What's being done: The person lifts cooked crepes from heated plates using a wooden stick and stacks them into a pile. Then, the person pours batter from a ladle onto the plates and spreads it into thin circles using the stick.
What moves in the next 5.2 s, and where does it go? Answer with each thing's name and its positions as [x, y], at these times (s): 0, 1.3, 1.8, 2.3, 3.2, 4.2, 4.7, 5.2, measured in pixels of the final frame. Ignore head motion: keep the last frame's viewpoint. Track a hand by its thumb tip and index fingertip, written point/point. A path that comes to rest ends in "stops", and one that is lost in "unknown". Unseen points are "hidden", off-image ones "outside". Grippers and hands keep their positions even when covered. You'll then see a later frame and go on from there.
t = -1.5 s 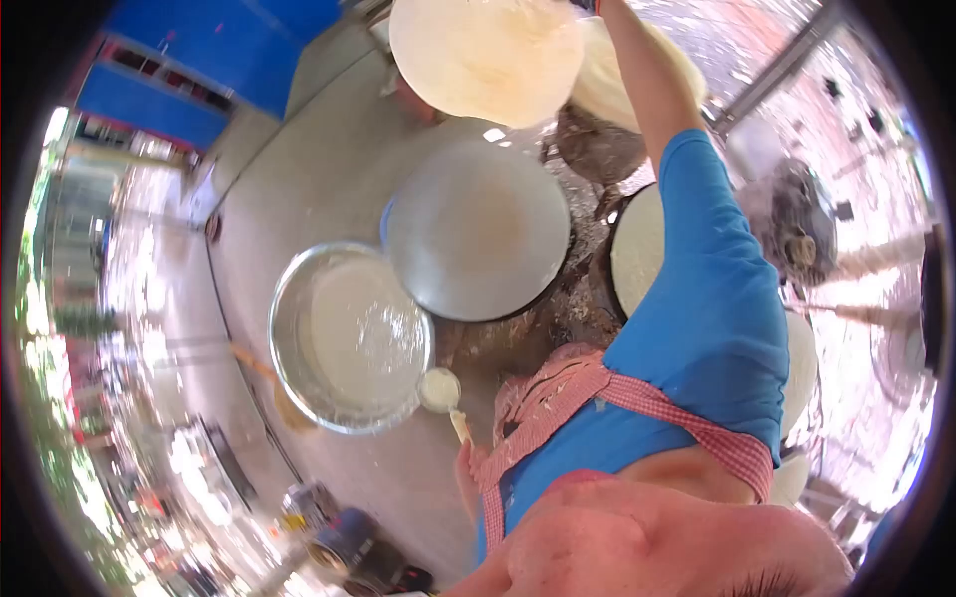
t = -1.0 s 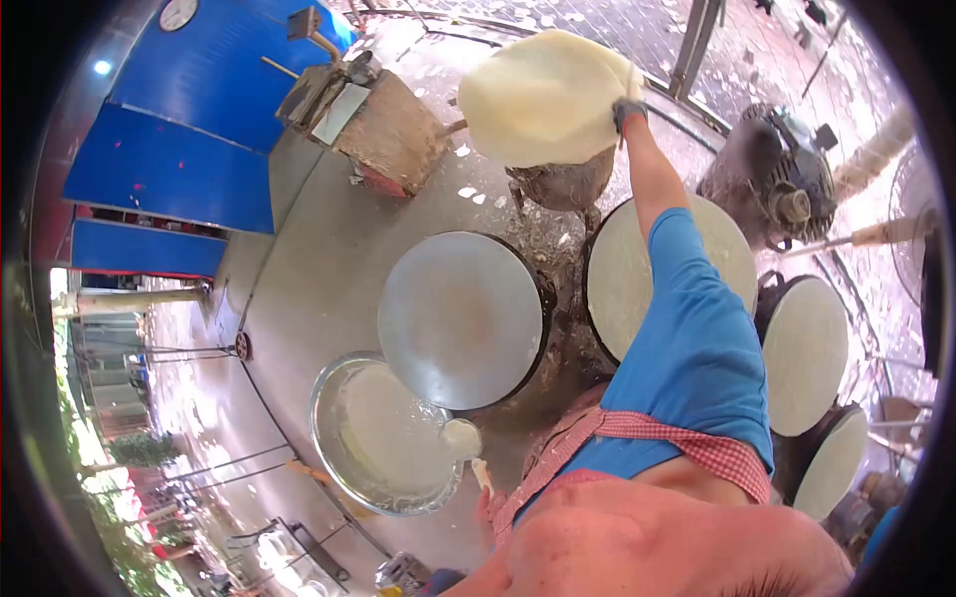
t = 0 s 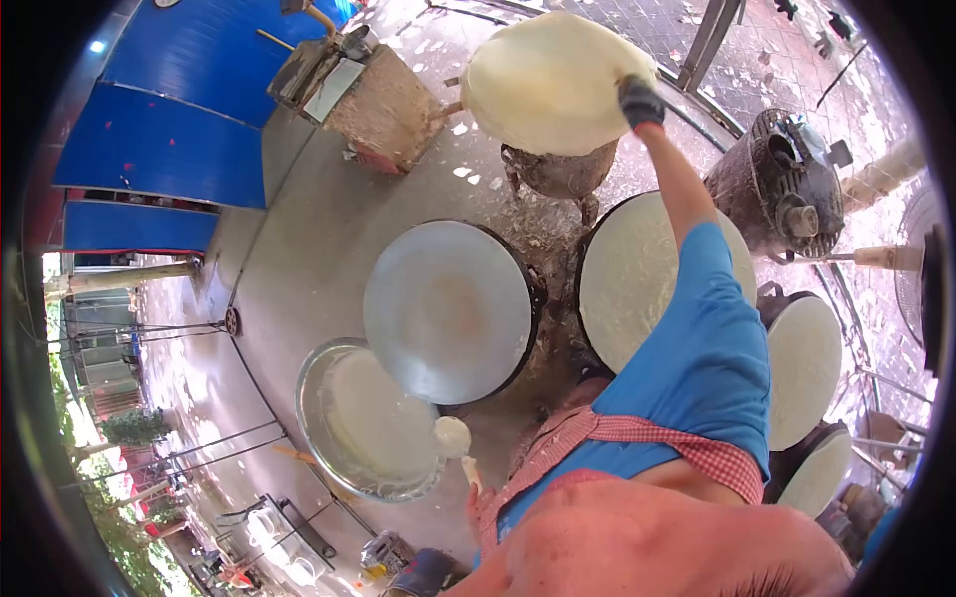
metal ladle with pale handle: [463, 455] [403, 456] [256, 574] [303, 525] [421, 318] [384, 418] [384, 418] [391, 449]
long flat wooden stick: hidden [419, 450] [267, 504] [363, 475] [481, 340] [414, 330] [487, 279] [425, 293]
thin round crepe: [556, 84] [556, 112] stops
left hand: [473, 484]/[476, 501] [409, 458]/[412, 463] [265, 576]/[263, 573] [315, 535]/[320, 538] [432, 337]/[415, 313] [397, 452]/[381, 430] [401, 455]/[381, 431] [418, 475]/[393, 458]
right hand: [619, 85]/[626, 83] [443, 455]/[449, 441] [339, 514]/[331, 500] [424, 488]/[426, 481] [540, 393]/[537, 376] [452, 369]/[457, 359] [510, 316]/[510, 305] [495, 299]/[498, 294]

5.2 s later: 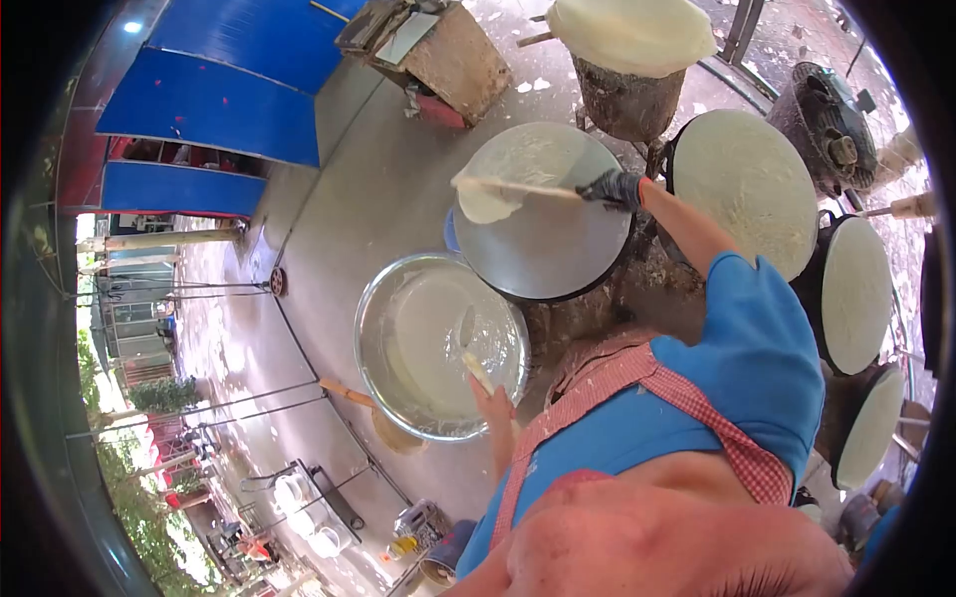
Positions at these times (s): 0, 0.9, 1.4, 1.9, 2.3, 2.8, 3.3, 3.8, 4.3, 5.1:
metal ladle with pale handle: [472, 363] [484, 400] [478, 420] [456, 432] [457, 450] [461, 436] [493, 420] [506, 412] [474, 417] [472, 324]
long flat wooden stick: [523, 188] [526, 224] [559, 245] [527, 314] [530, 318] [591, 254] [613, 211] [606, 158] [593, 231] [597, 255]
left hand: [503, 392]/[473, 375] [518, 422]/[487, 414] [513, 446]/[483, 434] [474, 455]/[455, 436] [477, 478]/[465, 459] [487, 467]/[480, 452] [508, 445]/[507, 447] [521, 438]/[518, 452] [485, 439]/[486, 446] [484, 339]/[478, 352]
right hand: [594, 193]/[594, 193] [594, 201]/[598, 199] [627, 204]/[635, 203] [580, 360]/[577, 347] [585, 355]/[587, 338] [629, 314]/[630, 304] [647, 268]/[645, 256] [630, 193]/[632, 186] [620, 282]/[619, 275] [651, 276]/[646, 261]

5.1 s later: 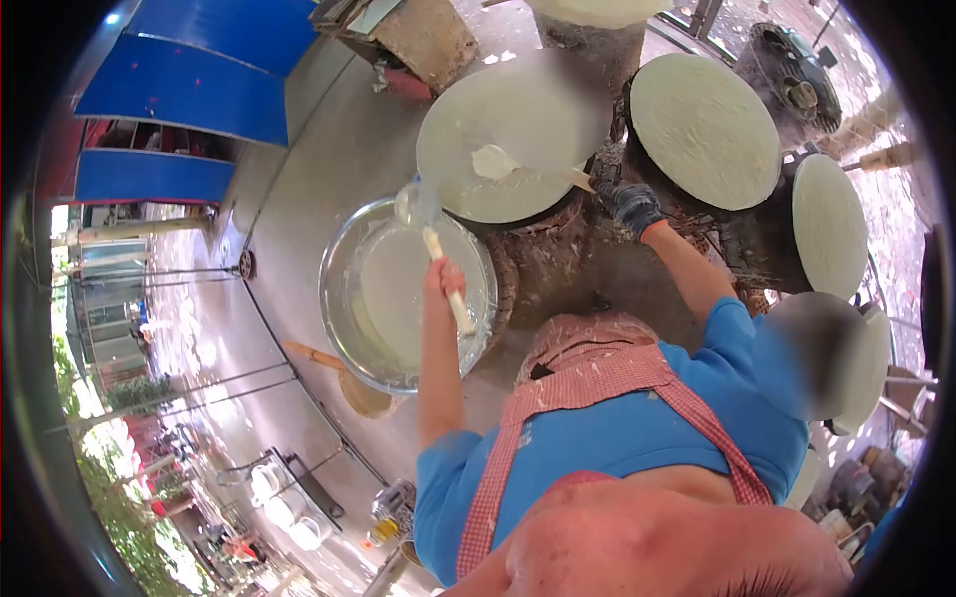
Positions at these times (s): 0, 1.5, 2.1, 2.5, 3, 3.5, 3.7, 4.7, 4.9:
metal ladle with pale handle: [432, 242] [713, 378] [792, 362] [808, 340] [814, 391] [803, 456] [802, 456] [806, 467] [807, 469]
long flat wooden stick: [556, 175] [784, 476] [868, 450] [879, 429] hidden [788, 588] [774, 558] hidden hidden
thin round crepe: [862, 370] [862, 370] [862, 370] [873, 380] [847, 494] [763, 596] [757, 593] outside outside
left hand: [444, 258]/[438, 272] [692, 379]/[702, 391] [782, 356]/[785, 368] [800, 334]/[800, 329] [806, 388]/[807, 387] [799, 447]/[799, 456] [797, 451]/[797, 460] unknown
right hand: [611, 192]/[605, 179] [772, 476]/[770, 481] [847, 433]/[838, 439] [862, 427]/[856, 433] [838, 536]/[833, 539] outside [761, 573]/[762, 576] unknown

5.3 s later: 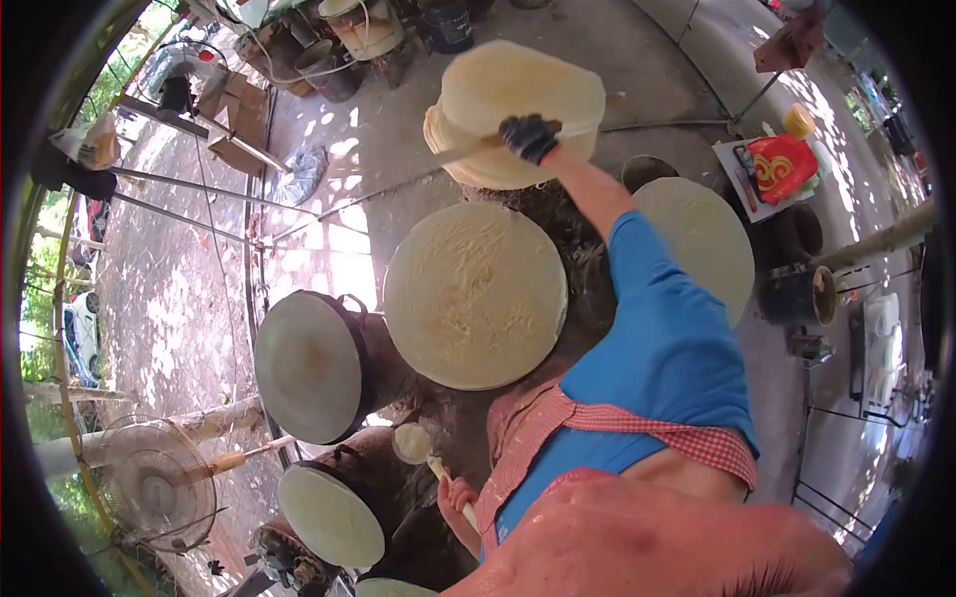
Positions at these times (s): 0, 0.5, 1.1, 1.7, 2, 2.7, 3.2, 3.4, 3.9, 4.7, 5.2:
metal ladle with pale handle: [433, 463] [436, 480] [457, 493] [484, 489] [482, 511] [437, 509] [455, 483] [473, 477] [461, 476] outside [629, 568]
long flat wooden stick: [456, 154] [450, 179] [635, 338] [561, 400] [455, 429] [365, 238] [557, 71] [609, 39] [576, 77] outside [599, 593]
thin round crepe: [521, 97] [517, 159] [517, 159] [517, 159] [517, 159] [517, 159] hidden hidden hidden hidden hidden
thin round crepe: [475, 296] [475, 296] [475, 296] [475, 296] [475, 296] [448, 237] [459, 83] [498, 93] [505, 117] hidden hidden
left hand: [441, 479]/[442, 467] [447, 499]/[448, 490] [461, 505]/[461, 518] [488, 501]/[495, 492] [490, 522]/[494, 514] [446, 517]/[446, 521] [469, 495]/[472, 492] [480, 491]/[481, 486] [472, 491]/[474, 484] [621, 595]/[616, 596] [629, 563]/[633, 561]
right hand: [512, 133]/[511, 127] [504, 168]/[504, 162] [650, 381]/[660, 370] [628, 407]/[626, 386] [519, 395]/[505, 382] [426, 252]/[428, 227] [547, 12]/[560, 22] [586, 60]/[589, 73] [583, 133]/[595, 142] [495, 594]/[486, 593] [582, 594]/[572, 594]

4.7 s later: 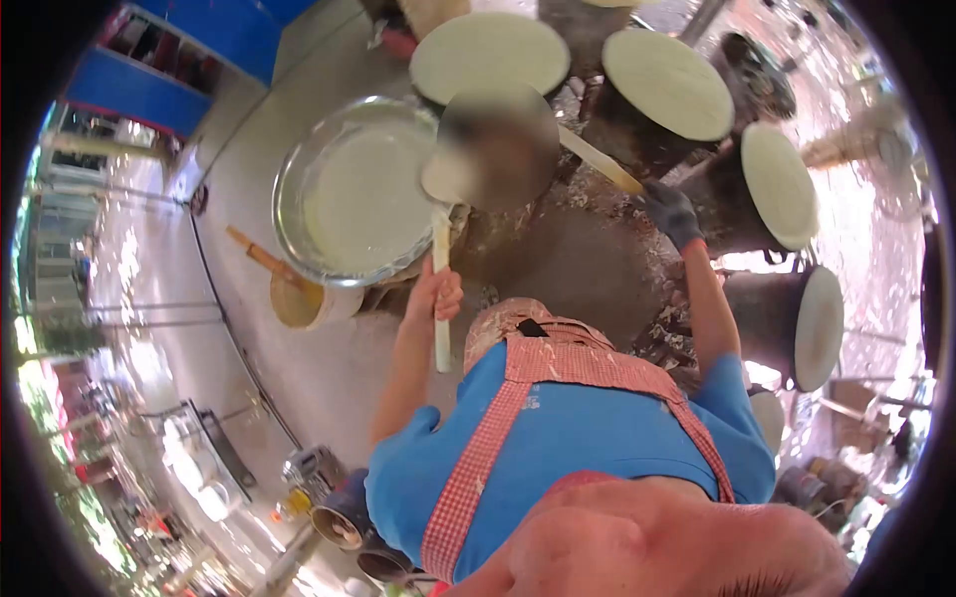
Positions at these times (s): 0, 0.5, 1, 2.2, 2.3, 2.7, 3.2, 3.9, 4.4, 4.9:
metal ladle with pale handle: [441, 239] [388, 233] [192, 113] [832, 312] [842, 323] [845, 318] [828, 275] [820, 264] [812, 260] [810, 244]
long flat wooden stick: [595, 157] [424, 199] [319, 62] [803, 408] [824, 400] [828, 388] [828, 349] [821, 335] [823, 367] [822, 322]
left hand: [446, 264]/[447, 254] [394, 240]/[392, 247] [208, 124]/[207, 121] [821, 313]/[823, 313] [831, 328]/[835, 321] [830, 312]/[844, 315] [810, 263]/[818, 263] [801, 249]/[815, 251] [794, 252]/[806, 251] [799, 252]/[801, 236]
right hand: [637, 199]/[641, 190] [460, 197]/[471, 188] [407, 110]/[416, 94] [762, 443]/[769, 449] [787, 428]/[797, 433] [800, 394]/[799, 391] [819, 351]/[814, 359] [808, 356]/[805, 358] [808, 371]/[803, 366] [808, 364]/[802, 362]

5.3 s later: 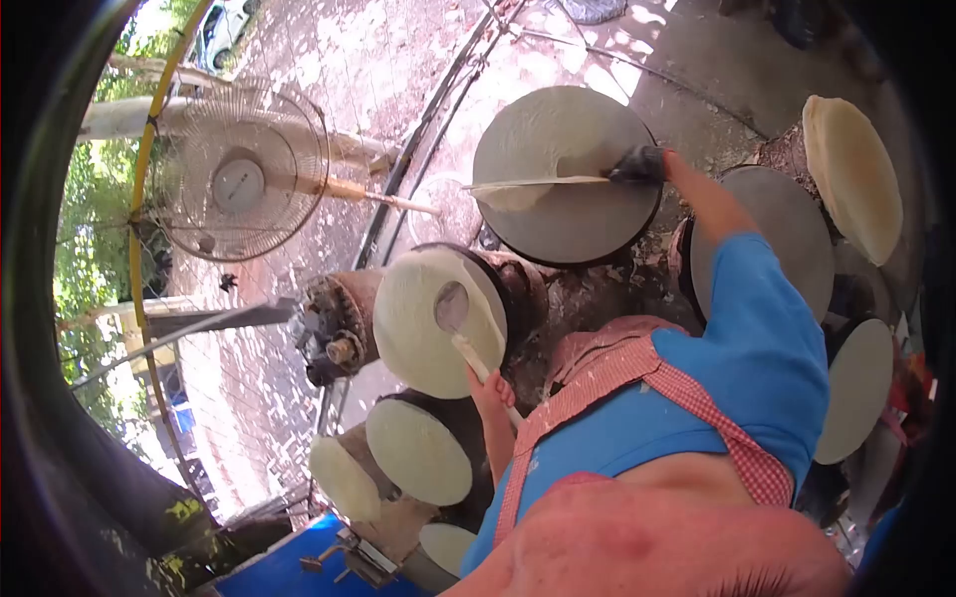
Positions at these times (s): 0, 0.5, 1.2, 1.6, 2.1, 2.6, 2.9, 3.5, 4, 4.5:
metal ladle with pale handle: [465, 346] [472, 375] [457, 389] [449, 410] [447, 434] [475, 389] [471, 381] [456, 397] [466, 366] [522, 257]
long flat wooden stick: [541, 182] [570, 197] [687, 240] [586, 289] [632, 264] [625, 245] [625, 130] [611, 259] [621, 203] [627, 236]
left hand: [498, 374]/[472, 358] [505, 398]/[479, 385] [478, 418]/[461, 397] [472, 443]/[454, 418] [474, 462]/[458, 441] [495, 420]/[483, 405] [493, 413]/[481, 398] [471, 417]/[468, 429] [476, 383]/[472, 392] [545, 263]/[536, 272]
right hand: [617, 174]/[615, 173] [645, 173]/[657, 176] [736, 329]/[735, 320] [615, 349]/[619, 338] [632, 307]/[636, 294] [639, 290]/[641, 279] [642, 178]/[651, 173] [636, 272]/[630, 263] [649, 219]/[655, 217] [665, 293]/[663, 276]

